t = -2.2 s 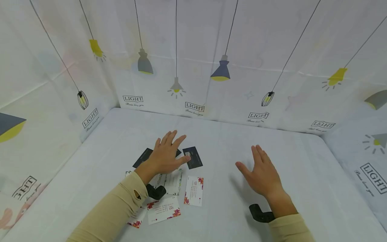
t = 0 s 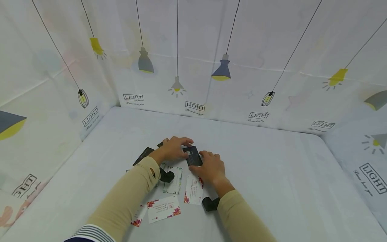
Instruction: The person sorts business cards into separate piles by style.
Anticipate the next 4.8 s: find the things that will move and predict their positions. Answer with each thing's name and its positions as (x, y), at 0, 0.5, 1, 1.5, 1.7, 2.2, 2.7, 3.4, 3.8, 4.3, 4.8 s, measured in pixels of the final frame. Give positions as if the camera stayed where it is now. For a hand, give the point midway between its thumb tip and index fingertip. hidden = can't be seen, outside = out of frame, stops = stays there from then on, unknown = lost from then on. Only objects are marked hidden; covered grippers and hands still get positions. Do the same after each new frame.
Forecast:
dark business card with QR code: (193, 156) (194, 156) (196, 155) (198, 158) (198, 159) (198, 159) (198, 159) (199, 160) (199, 159) (200, 158) (207, 154)
left hand: (196, 147) (195, 148) (197, 149) (197, 153) (197, 153) (197, 153) (196, 153) (196, 155) (196, 154) (199, 154) (204, 152)
right hand: (200, 158) (204, 156) (202, 157) (207, 157) (208, 158) (207, 158) (207, 158) (209, 157) (208, 159) (210, 157) (218, 155)

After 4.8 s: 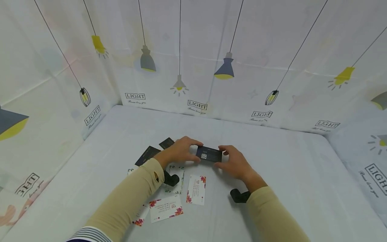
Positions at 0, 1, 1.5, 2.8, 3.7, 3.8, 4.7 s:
dark business card with QR code: (209, 154) (220, 149) stops
dark business card with QR code: (167, 144) (167, 144) (167, 144) (167, 144) (167, 144) (167, 144) (175, 148)
left hand: (207, 152) (216, 146) (217, 145) (216, 143) (214, 145) (212, 146) (184, 145)
right hand: (221, 154) (233, 149) (234, 148) (234, 147) (233, 148) (232, 148) (211, 152)

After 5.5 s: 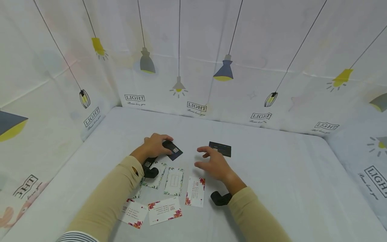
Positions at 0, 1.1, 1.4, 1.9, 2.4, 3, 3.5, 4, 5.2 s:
dark business card with QR code: (172, 150) (178, 151) (180, 152) (181, 154) (182, 154) (183, 153) (188, 150) (199, 150) (220, 148)
left hand: (178, 145) (183, 147) (184, 148) (181, 151) (181, 151) (182, 151) (187, 148) (196, 147) (217, 147)
right hand: (201, 155) (191, 155) (191, 154) (195, 154) (195, 154) (197, 151) (202, 151) (213, 150) (234, 150)

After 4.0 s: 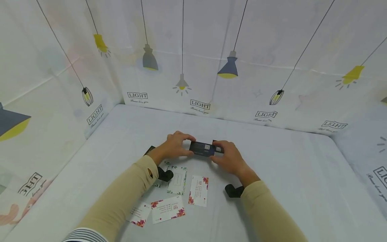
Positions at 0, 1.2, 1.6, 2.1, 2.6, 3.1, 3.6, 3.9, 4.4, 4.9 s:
dark business card with QR code: (202, 149) (224, 147) stops
left hand: (200, 146) (221, 146) (221, 145) (220, 145) (221, 145) (220, 145) (220, 145) (220, 144) (216, 143) (200, 144)
right hand: (216, 149) (237, 149) (238, 149) (238, 148) (238, 148) (238, 148) (238, 148) (238, 148) (234, 148) (224, 148)

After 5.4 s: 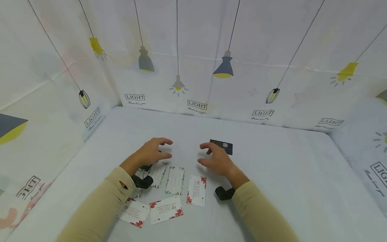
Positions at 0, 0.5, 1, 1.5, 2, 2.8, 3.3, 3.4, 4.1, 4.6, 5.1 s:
dark business card with QR code: (146, 166) (149, 157) (148, 157) (153, 157) (163, 156) (163, 155) (163, 156) (163, 156) (167, 159) (175, 156) (192, 152)
left hand: (177, 148) (160, 153) (157, 155) (163, 154) (171, 154) (172, 154) (173, 152) (172, 152) (174, 155) (180, 153) (194, 147)
right hand: (203, 152) (193, 155) (191, 155) (188, 157) (183, 155) (179, 154) (179, 153) (179, 153) (180, 155) (190, 154) (208, 150)

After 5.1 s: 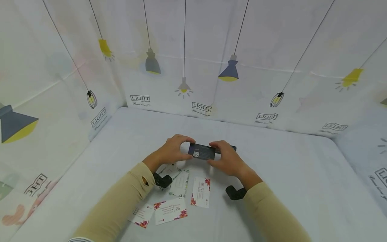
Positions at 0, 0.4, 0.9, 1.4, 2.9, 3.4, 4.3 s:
dark business card with QR code: (201, 152) (215, 151) (223, 150) stops
left hand: (199, 149) (212, 148) (219, 148) (223, 147) (221, 146) (220, 146) (210, 151)
right hand: (213, 151) (228, 151) (235, 151) (239, 150) (238, 148) (238, 148) (228, 151)

